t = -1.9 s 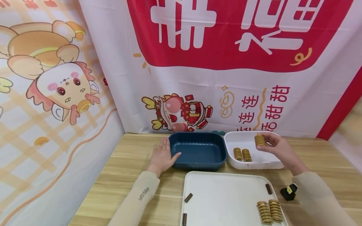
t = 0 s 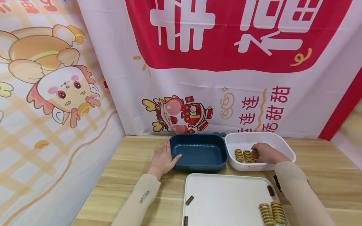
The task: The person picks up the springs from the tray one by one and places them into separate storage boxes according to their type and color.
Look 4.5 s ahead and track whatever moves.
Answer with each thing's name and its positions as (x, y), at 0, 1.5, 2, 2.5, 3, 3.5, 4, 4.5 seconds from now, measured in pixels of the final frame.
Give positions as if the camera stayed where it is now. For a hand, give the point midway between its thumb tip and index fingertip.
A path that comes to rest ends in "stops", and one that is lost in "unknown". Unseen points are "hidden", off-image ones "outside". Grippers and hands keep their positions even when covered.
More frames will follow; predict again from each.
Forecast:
large yellow coil spring: (266, 214) (266, 214) (266, 214) (267, 215) (266, 216) (258, 213) (246, 203) (241, 198)
right hand: (249, 157) (256, 197) (258, 215) (258, 218) (256, 218) (248, 216) (238, 204) (233, 197)

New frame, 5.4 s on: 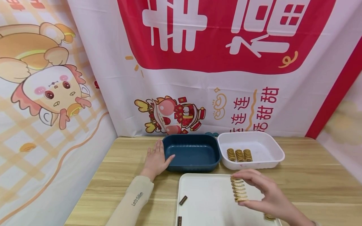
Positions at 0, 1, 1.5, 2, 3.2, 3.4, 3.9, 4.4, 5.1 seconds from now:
large yellow coil spring: (239, 190) (247, 170) (253, 159) (257, 148) (254, 153) stops
right hand: (233, 189) (242, 171) (247, 158) (250, 149) (249, 156) (250, 156) (251, 152) (253, 153) (252, 178)

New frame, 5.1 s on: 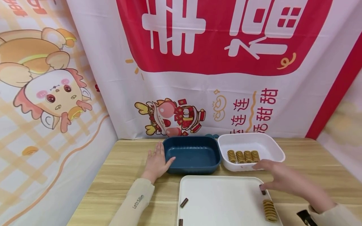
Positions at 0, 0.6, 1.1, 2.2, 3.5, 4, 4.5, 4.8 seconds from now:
large yellow coil spring: (269, 210) (269, 210) (269, 209) (254, 196) (232, 178) (242, 164) (256, 150) (264, 149)
right hand: (252, 179) (258, 208) (259, 210) (244, 196) (225, 178) (235, 164) (248, 151) (255, 151)

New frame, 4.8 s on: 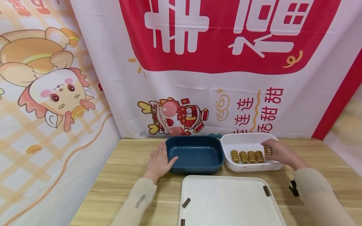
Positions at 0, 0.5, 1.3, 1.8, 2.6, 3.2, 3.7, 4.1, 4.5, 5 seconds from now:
large yellow coil spring: (268, 150) (265, 155) (265, 156) (268, 159) stops
small brown coil spring: (186, 203) (186, 203) (186, 203) (186, 203) (186, 203) (186, 203) (186, 202) (186, 204) (189, 199) (193, 192)
right hand: (259, 152) (259, 157) (259, 157) (260, 148) (267, 148) stops

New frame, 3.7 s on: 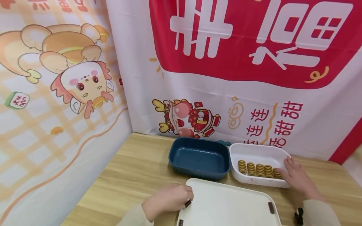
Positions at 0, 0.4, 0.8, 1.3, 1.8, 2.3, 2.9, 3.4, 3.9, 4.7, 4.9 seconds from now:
small brown coil spring: (188, 203) (188, 205) (191, 201) (196, 195) (202, 194) (203, 188) (194, 164) (191, 159) (192, 157) (192, 158) (197, 162)
left hand: (184, 202) (183, 204) (185, 203) (195, 197) (200, 193) (202, 187) (193, 164) (190, 159) (188, 161) (189, 158) (191, 155)

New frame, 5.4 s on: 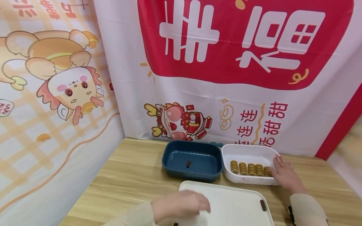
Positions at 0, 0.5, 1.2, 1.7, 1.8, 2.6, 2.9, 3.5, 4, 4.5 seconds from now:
small brown coil spring: hidden hidden hidden hidden hidden (203, 220) (202, 208) (200, 193) (199, 189) (192, 168)
left hand: (203, 214) (160, 222) (161, 221) (188, 206) outside (200, 220) (201, 207) (198, 192) (197, 188) (190, 168)

